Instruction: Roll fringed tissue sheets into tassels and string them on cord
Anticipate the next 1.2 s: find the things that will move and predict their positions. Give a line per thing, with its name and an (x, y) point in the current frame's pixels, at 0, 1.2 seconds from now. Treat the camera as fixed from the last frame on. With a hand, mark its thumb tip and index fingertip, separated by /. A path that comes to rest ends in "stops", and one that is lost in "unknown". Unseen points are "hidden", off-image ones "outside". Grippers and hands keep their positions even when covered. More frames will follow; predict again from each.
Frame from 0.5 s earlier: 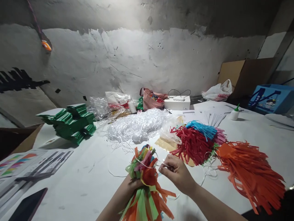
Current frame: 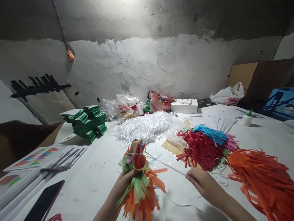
right hand: (187, 178)/(187, 185) (216, 171)/(203, 158)

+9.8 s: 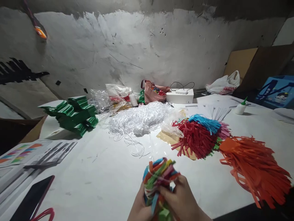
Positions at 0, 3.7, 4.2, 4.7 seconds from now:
multicolored tissue tassel bundle: (160, 187) hidden (172, 173) (172, 173)
white tassel bunting package: hidden (172, 115) (133, 170) (101, 200)
right hand: (157, 188)/(158, 179) (196, 115)/(191, 117) (149, 191)/(143, 191) outside

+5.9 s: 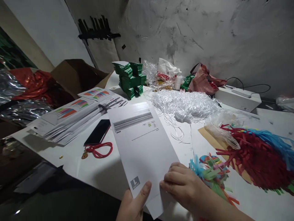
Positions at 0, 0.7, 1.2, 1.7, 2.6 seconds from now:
white tassel bunting package: (143, 156) (137, 155) (144, 165) (157, 186) (165, 193)
left hand: (154, 182)/(149, 171) (145, 175)/(142, 166) unknown
right hand: (165, 187)/(161, 190) (174, 169)/(170, 172) (179, 162)/(170, 150) (182, 161)/(179, 154) (176, 169)/(173, 168)

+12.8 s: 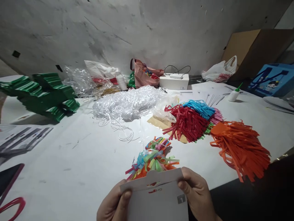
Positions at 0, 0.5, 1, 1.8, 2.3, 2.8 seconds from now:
white tassel bunting package: (156, 201) (161, 199) (160, 203) (159, 208) (158, 211) (159, 211)
right hand: (180, 182)/(177, 192) (180, 174)/(174, 175) (175, 173)/(171, 178) (162, 172)/(154, 170) (163, 168)/(153, 165) (164, 168)/(159, 167)

